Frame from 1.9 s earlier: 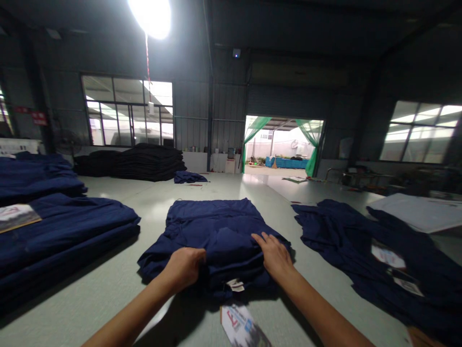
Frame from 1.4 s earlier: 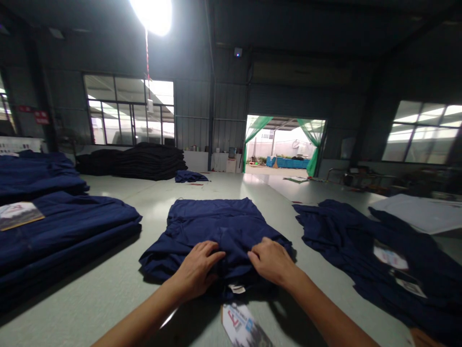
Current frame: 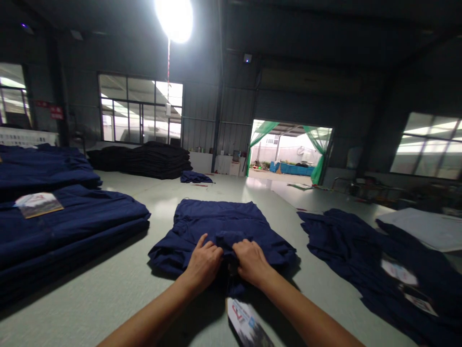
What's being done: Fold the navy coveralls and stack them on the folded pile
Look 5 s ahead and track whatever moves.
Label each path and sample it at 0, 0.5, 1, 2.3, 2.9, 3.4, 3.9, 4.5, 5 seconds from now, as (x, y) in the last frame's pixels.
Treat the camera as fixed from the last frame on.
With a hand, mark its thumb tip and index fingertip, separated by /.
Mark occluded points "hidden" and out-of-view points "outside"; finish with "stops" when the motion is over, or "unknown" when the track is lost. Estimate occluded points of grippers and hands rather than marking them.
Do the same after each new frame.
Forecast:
navy coveralls with hang tag: (222, 241) (225, 242) (228, 246) (231, 256) (217, 271) (214, 270) (220, 276) (220, 276) (226, 281)
left hand: (220, 256)/(221, 260) (222, 266)/(225, 255) (195, 267)/(215, 255) unknown
right hand: (239, 262)/(235, 255) (248, 257)/(243, 246) (282, 275)/(260, 249) (302, 234)/(287, 231) (261, 231)/(258, 234) (259, 238)/(255, 234) (242, 248)/(244, 240) (245, 243)/(246, 235) unknown

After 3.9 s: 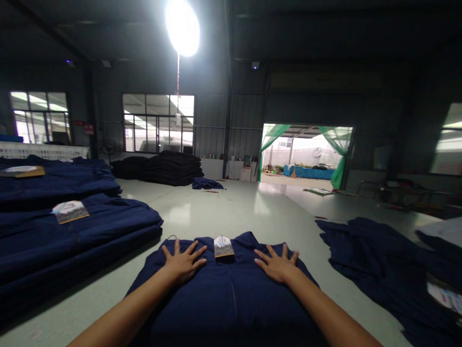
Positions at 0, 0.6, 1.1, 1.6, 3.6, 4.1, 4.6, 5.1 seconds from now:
navy coveralls with hang tag: (227, 291) (227, 291) (235, 296) (212, 303) outside stops
left hand: (206, 260)/(207, 247) (206, 258)/(203, 242) (157, 269)/(150, 270) (143, 273)/(149, 260) (27, 248)/(26, 238) (14, 246)/(28, 241) (85, 251)/(86, 230) (198, 260)/(201, 244)

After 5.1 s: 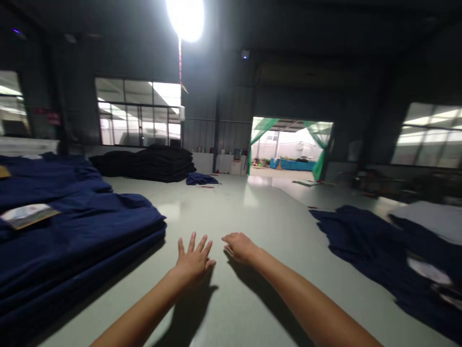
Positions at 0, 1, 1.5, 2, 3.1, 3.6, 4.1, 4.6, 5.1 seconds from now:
navy coveralls with hang tag: (393, 258) (452, 269) outside outside (293, 292) (251, 292) (262, 286) (261, 275) (259, 267)
left hand: (213, 260)/(212, 243) (374, 266)/(373, 250) (370, 258)/(369, 255) (346, 240)/(336, 234) (211, 259)/(216, 261) (203, 265)/(206, 248) (228, 259)/(221, 255) (228, 257)/(220, 243) (209, 231)/(212, 229)
right hand: (225, 248)/(220, 241) (397, 268)/(388, 258) (392, 258)/(376, 253) (366, 242)/(358, 244) (263, 253)/(265, 241) (243, 257)/(240, 247) (284, 251)/(288, 240) (287, 242)/(290, 239) (287, 232)/(280, 229)

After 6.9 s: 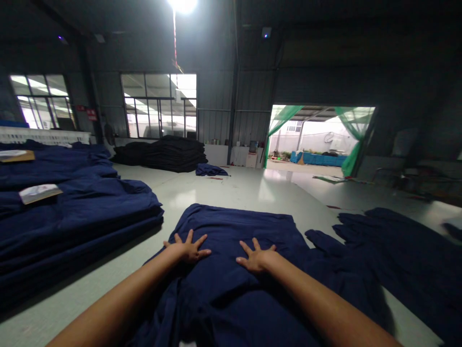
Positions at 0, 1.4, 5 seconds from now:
navy coveralls with hang tag: (238, 275) (234, 277) (227, 270)
left hand: (210, 250)/(205, 236) (178, 268)/(195, 243) (180, 187)/(177, 185)
right hand: (235, 252)/(241, 239) (249, 257)/(247, 242) (287, 254)/(287, 255)

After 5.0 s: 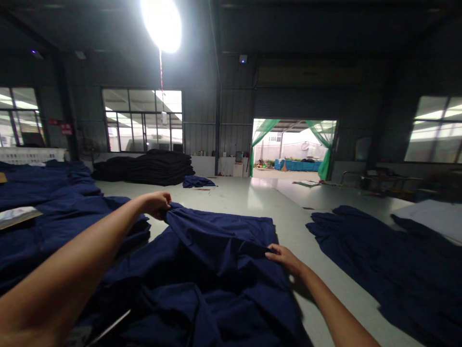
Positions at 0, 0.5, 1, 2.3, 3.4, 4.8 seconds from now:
navy coveralls with hang tag: (213, 275) (218, 275) (219, 277) (226, 267) (231, 271) (231, 265)
left hand: (166, 201)/(164, 199) (170, 214)/(160, 220) (158, 223)/(157, 224) (210, 260)/(211, 239) (197, 276)/(207, 263) (213, 322)/(221, 327)
right hand: (265, 253)/(267, 255) (267, 258)/(268, 258) (262, 253)/(265, 256) (254, 256)/(258, 242) (270, 278)/(276, 260) (295, 311)/(299, 318)

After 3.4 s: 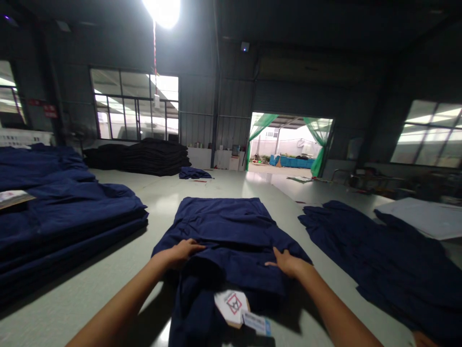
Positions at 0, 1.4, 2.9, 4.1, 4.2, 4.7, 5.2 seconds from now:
navy coveralls with hang tag: (227, 255) (231, 248) (226, 238) (227, 239) (226, 239) (227, 236) (225, 234)
left hand: (196, 259)/(205, 248) (214, 295)/(221, 299) (203, 249)/(208, 234) (215, 270)/(224, 242) (215, 268)/(223, 241) (219, 252)/(224, 255) (222, 254)/(227, 248)
right hand: (263, 261)/(269, 246) (289, 285)/(292, 292) (283, 250)/(274, 242) (250, 253)/(248, 234) (249, 251)/(247, 237) (241, 260)/(235, 253) (241, 252)/(235, 242)

